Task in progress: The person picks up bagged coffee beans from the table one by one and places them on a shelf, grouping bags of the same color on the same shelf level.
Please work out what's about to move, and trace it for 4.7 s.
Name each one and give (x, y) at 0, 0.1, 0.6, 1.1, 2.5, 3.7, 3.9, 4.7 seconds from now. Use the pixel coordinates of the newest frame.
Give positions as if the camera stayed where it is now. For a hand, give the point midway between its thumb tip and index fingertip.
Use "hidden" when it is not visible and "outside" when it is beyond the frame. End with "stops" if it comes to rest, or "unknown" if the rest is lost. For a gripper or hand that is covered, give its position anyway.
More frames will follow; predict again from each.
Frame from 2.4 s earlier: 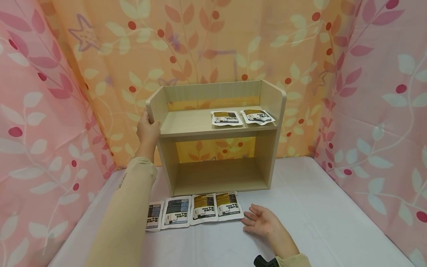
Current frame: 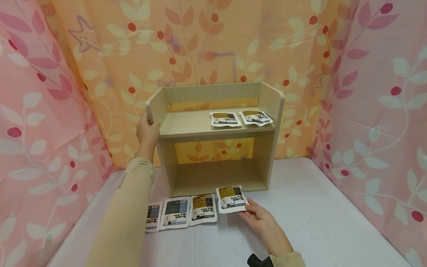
white and yellow coffee bag: (232, 199) (231, 197) (228, 191) (226, 186) (218, 170) (208, 156) (206, 153) (198, 139)
right hand: (247, 204) (246, 202) (244, 197) (243, 192) (237, 174) unknown

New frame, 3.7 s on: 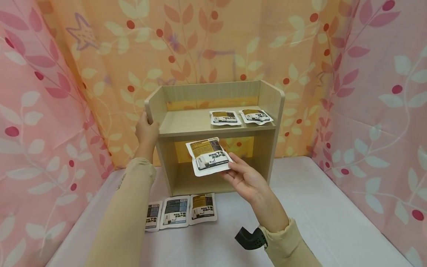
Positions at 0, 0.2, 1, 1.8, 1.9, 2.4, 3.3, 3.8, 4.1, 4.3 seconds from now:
white and yellow coffee bag: (208, 155) (206, 152) (198, 138) (192, 122) (192, 121) (194, 118) (196, 118) stops

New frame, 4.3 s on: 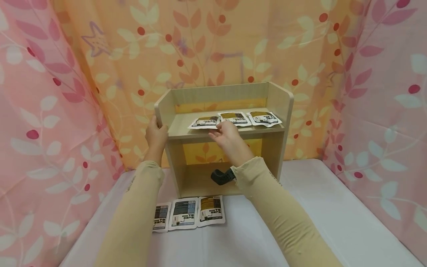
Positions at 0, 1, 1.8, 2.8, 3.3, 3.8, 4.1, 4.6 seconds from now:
right hand: (220, 124) (228, 128) (239, 153) (239, 191) (237, 206) (232, 217) (226, 218) (223, 219)

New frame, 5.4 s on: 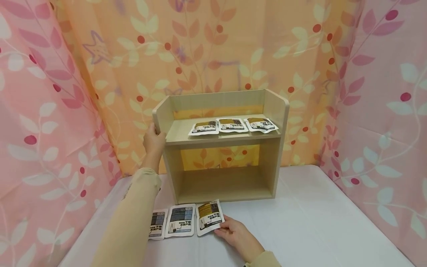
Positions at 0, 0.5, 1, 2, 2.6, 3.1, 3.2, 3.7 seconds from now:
white and yellow coffee bag: (210, 217) (217, 211) (219, 204) (222, 182) (216, 170) (213, 158) (213, 154) (213, 138)
left hand: (158, 133) (158, 132) (159, 133) (160, 128) (158, 116) stops
right hand: (220, 223) (229, 216) (233, 212) (238, 189) (233, 175) (231, 163) (231, 160) (229, 143)

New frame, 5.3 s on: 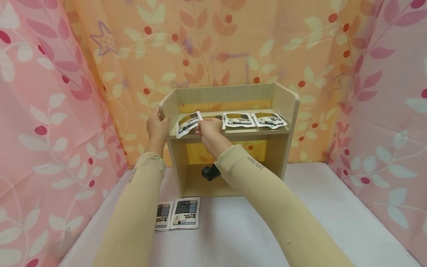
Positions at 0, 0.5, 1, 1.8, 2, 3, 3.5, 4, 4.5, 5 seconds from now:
left hand: (165, 112) (165, 112) (165, 113) (158, 135) (153, 143) (145, 184) (142, 200) (137, 211) (135, 222) (135, 225)

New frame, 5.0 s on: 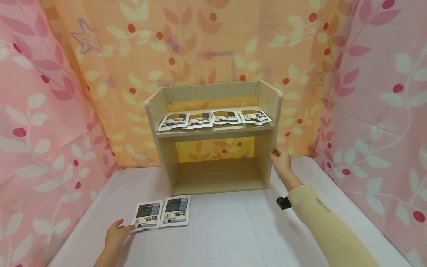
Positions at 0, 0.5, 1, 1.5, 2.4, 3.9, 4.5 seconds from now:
white and dark gray coffee bag: (147, 215) (147, 215) (149, 212) (149, 213) (165, 208) (185, 198) (192, 194)
left hand: (124, 226) (126, 228) (135, 224) (137, 222) (152, 216) (173, 204) (179, 198)

